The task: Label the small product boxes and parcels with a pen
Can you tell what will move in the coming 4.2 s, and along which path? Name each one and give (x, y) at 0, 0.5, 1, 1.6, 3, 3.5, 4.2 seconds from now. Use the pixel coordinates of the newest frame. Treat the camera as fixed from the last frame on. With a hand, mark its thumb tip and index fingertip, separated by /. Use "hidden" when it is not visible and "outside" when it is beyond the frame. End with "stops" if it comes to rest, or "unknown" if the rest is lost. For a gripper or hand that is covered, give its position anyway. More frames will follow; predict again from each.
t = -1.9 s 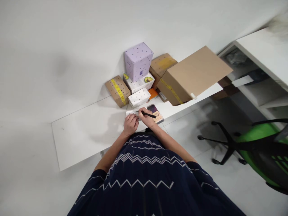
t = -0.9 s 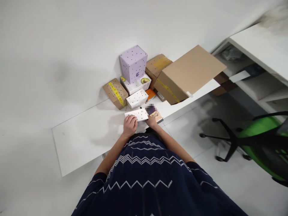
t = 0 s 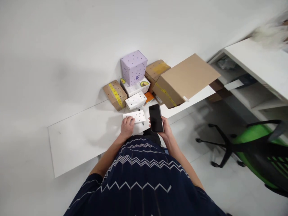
smartphone with picture case: (156, 118) (143, 130) (143, 130) (142, 130) (153, 114) stops
small white dotted box: (135, 117) (126, 115) (126, 115) (126, 116) (126, 121) (92, 110) (96, 103)
left hand: (134, 123)/(135, 120) (134, 123)/(136, 119) (134, 123)/(135, 119) (135, 122)/(136, 120) (122, 128)/(119, 119) (93, 117)/(85, 111) (95, 110)/(89, 104)
right hand: (159, 116)/(152, 115) (145, 120)/(134, 124) (146, 120)/(134, 123) (146, 119)/(133, 123) (150, 117)/(153, 112) (142, 118)/(143, 117) (141, 121)/(143, 118)

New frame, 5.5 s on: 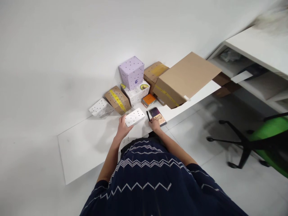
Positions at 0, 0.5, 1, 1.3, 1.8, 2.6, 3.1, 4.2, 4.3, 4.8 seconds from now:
small white dotted box with avocado print: (135, 118) (133, 118) (138, 122) (138, 123) (136, 119) (137, 122) (137, 123) (133, 120) stops
left hand: (133, 126)/(125, 115) (119, 120)/(125, 124) (129, 124)/(127, 118) (130, 127)/(127, 115) (132, 128)/(126, 116) (127, 123)/(127, 120) (130, 128)/(125, 119) (126, 120)/(123, 117) stops
right hand: (150, 122)/(150, 121) (144, 111)/(141, 113) (145, 118)/(145, 118) (146, 124)/(143, 114) (144, 123)/(141, 111) (148, 113)/(144, 115) (144, 118)/(143, 117) (141, 125)/(142, 111) (142, 123)/(145, 110) (148, 122)/(149, 121)

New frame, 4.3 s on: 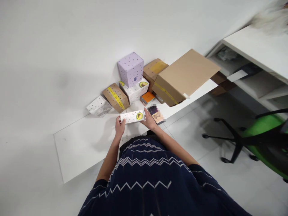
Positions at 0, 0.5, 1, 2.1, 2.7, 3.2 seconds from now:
black pen: (147, 113) (147, 117) (160, 112) (142, 117) (142, 116) hidden
left hand: (125, 119)/(121, 116) (125, 120)/(119, 115) (132, 125)/(126, 114) (135, 122)/(136, 120) stops
right hand: (141, 121)/(144, 108) (147, 120)/(147, 119) (154, 112)/(154, 111) (137, 116)/(137, 117) (138, 115)/(139, 116) unknown

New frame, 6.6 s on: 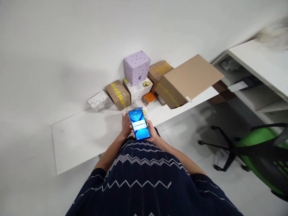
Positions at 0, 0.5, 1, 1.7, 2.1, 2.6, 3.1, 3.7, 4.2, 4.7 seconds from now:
smartphone with picture case: (140, 124) (154, 118) (159, 121) (154, 114) stops
small white dotted box with avocado print: (142, 112) (137, 114) (128, 119) (105, 111) (103, 109) stops
small brown dotted parcel with yellow tape: (118, 94) (118, 94) (118, 94) (118, 94) (118, 94) (118, 94) (118, 95) (121, 105) (124, 112) (131, 116)
left hand: (133, 119)/(133, 116) (135, 121)/(135, 114) (128, 125)/(124, 116) (107, 115)/(99, 109) (104, 113)/(99, 108) (103, 113)/(99, 107) (121, 94)/(112, 89) (130, 107)/(121, 96) (116, 108)/(111, 102) (120, 112)/(120, 109)
right hand: (143, 118)/(133, 122) (159, 116)/(149, 114) (159, 119)/(159, 118) (150, 118)/(155, 113) (149, 117)/(154, 112) (149, 117)/(153, 111) (151, 115)/(153, 111) (149, 118)/(150, 113) (141, 115)/(139, 113) (143, 116)/(140, 115)

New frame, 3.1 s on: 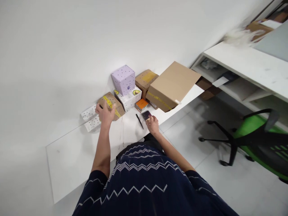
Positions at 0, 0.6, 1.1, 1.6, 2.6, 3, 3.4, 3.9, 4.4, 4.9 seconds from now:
small brown dotted parcel with yellow tape: (112, 106) (116, 116) (120, 121) (127, 125) (130, 127) (124, 133) (124, 130) (127, 128) stops
left hand: (114, 105)/(106, 101) (125, 116)/(115, 107) (111, 119)/(106, 114) (116, 123)/(116, 120) (116, 128)/(113, 124) (114, 139)/(105, 133) (116, 137)/(106, 130) (119, 134)/(110, 127) (127, 137)/(117, 125) (127, 136)/(118, 125)
right hand: (147, 121)/(148, 116) (146, 124)/(146, 119) (137, 122)/(135, 120) (138, 124)/(136, 122) unknown

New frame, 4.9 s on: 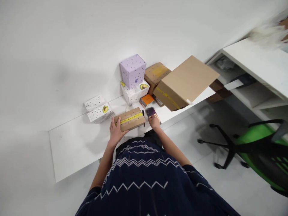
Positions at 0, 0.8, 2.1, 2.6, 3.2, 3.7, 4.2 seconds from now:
black pen: (144, 115) (144, 115) (154, 116) (149, 121) (147, 121) (148, 121) (150, 116)
left hand: (128, 130)/(120, 118) (116, 116)/(113, 114) (143, 135)/(143, 125) (142, 132)/(142, 126) (142, 131)/(142, 127) (142, 131)/(142, 126) (140, 130)/(141, 126)
right hand: (149, 118)/(150, 117) (143, 110)/(141, 113) (149, 115)/(149, 114) (141, 118)/(141, 118) (140, 118)/(140, 119) (141, 118)/(141, 118) (147, 121)/(147, 122)

